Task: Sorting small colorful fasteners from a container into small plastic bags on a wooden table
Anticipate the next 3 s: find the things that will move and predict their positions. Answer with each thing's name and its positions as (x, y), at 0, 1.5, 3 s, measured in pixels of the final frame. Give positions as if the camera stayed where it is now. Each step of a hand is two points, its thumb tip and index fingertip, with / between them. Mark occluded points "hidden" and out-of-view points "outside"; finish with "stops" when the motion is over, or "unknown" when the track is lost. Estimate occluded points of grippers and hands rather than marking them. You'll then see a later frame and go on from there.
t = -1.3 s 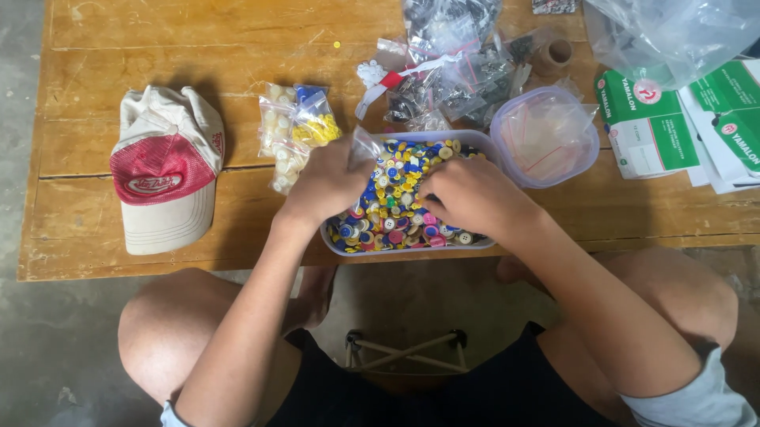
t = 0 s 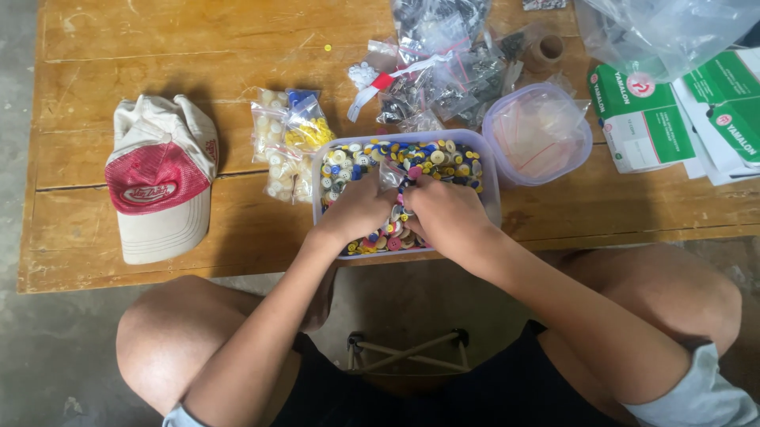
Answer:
small clear plastic bag: (388, 177) (409, 167) (406, 196)
left hand: (401, 189)/(392, 185) (410, 185)/(405, 164) (421, 211)/(419, 195)
right hand: (413, 223)/(413, 210) (436, 153)/(432, 145) (419, 199)/(417, 201)

